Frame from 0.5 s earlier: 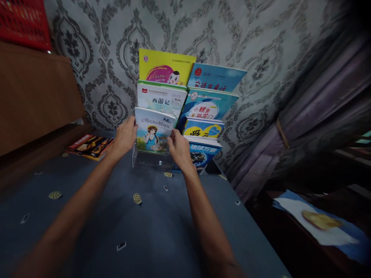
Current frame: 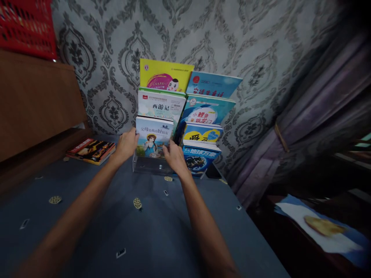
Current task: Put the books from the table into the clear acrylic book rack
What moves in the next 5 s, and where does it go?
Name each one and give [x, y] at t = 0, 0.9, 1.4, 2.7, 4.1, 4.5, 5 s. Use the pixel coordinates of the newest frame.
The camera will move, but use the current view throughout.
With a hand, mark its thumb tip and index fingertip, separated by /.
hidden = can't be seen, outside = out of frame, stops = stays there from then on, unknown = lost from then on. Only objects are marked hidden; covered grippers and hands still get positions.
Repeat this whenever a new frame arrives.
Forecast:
red and black book with golden landmark photos: [92, 150] [92, 150] [92, 150] [92, 150] hidden [90, 152] [96, 166]
left hand: [137, 135]/[137, 134] [136, 136]/[137, 138] [135, 137]/[137, 133] [105, 161]/[101, 151] unknown

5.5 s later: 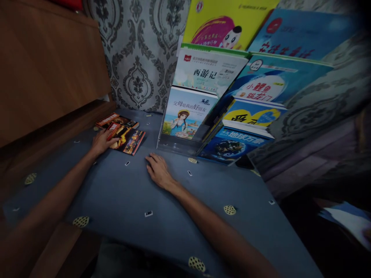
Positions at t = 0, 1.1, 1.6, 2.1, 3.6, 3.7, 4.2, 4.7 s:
red and black book with golden landmark photos: [123, 139] [143, 164] [161, 167] [163, 166] [157, 172] [158, 172] [162, 173] [158, 171]
left hand: [118, 138]/[113, 130] [134, 164]/[130, 155] [148, 166]/[146, 160] [148, 165]/[150, 162] [173, 180]/[179, 174] [176, 190]/[184, 184] [147, 171]/[154, 165] [135, 155]/[139, 147]
right hand: [148, 166]/[144, 159] [164, 170]/[162, 161] unknown

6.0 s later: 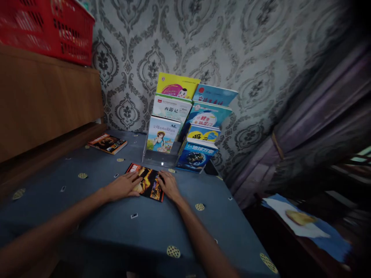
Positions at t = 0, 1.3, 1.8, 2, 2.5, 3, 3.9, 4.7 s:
red and black book with golden landmark photos: [146, 182] [144, 163] [158, 168] [144, 189] [147, 193] stops
left hand: [140, 195]/[143, 180] [132, 154]/[127, 165] [136, 167]/[138, 164] [132, 178]/[132, 182] [139, 182]/[142, 181] [143, 177]/[145, 172] [159, 209]/[168, 205] [142, 182]/[143, 176]
right hand: [159, 178]/[157, 172] [163, 174]/[158, 176] [163, 177]/[160, 174] [163, 180]/[160, 177] [164, 176]/[157, 174] [151, 184]/[147, 176] [165, 178]/[161, 171] [146, 188]/[143, 180]

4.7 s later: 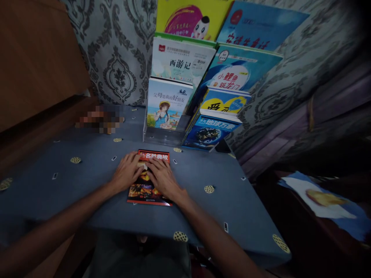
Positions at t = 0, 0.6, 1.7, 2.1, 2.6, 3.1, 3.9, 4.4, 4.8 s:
red and black book with golden landmark photos: [151, 178] [151, 178] [153, 173] [150, 169] stops
left hand: [142, 166]/[143, 159] [142, 167]/[143, 158] [146, 149]/[147, 149] [140, 144]/[144, 145] [143, 145]/[148, 146] [141, 147]/[147, 147] [141, 146]/[147, 147] stops
right hand: [147, 173]/[144, 164] [155, 166]/[159, 155] [163, 159]/[168, 146] [162, 159]/[170, 144] [163, 159]/[169, 145] [164, 159]/[169, 144] [215, 131]/[215, 121] [221, 118]/[221, 114] [219, 118]/[223, 113]

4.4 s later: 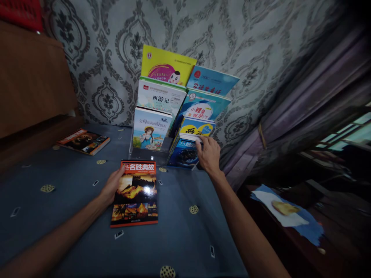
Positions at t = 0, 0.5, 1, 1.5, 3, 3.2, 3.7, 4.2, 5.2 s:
red and black book with golden landmark photos: [136, 192] [135, 192] [135, 190] [134, 191] [131, 180] [133, 181] [143, 166] [145, 149] [149, 145]
right hand: [197, 141]/[197, 137] [195, 141]/[198, 136] [150, 178]/[150, 173] [148, 177]/[145, 179] [148, 187]/[144, 185] [151, 184]/[146, 178] [150, 171]/[150, 161] [157, 156]/[155, 153] [160, 150]/[162, 145]

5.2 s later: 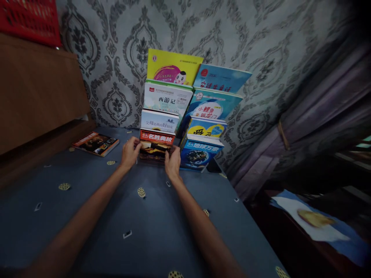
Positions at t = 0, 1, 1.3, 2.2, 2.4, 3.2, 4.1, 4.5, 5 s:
orange and black book with lion cover: [96, 144] [96, 144] [96, 144] [96, 144] [96, 144] [96, 144] [96, 150] [103, 167] [125, 195]
left hand: [141, 143]/[140, 144] [140, 143]/[140, 143] [141, 143]/[140, 144] [141, 145]/[139, 144] [142, 145]/[139, 144] [132, 143]/[133, 144] [96, 164]/[101, 160] [96, 190]/[107, 180] [113, 231]/[127, 215]
right hand: [168, 151]/[170, 147] [169, 153]/[168, 151] [169, 153]/[168, 150] [167, 153]/[170, 148] [168, 151]/[172, 147] [157, 154]/[156, 148] [154, 159]/[152, 152] [151, 162]/[149, 154] [143, 169]/[140, 163]

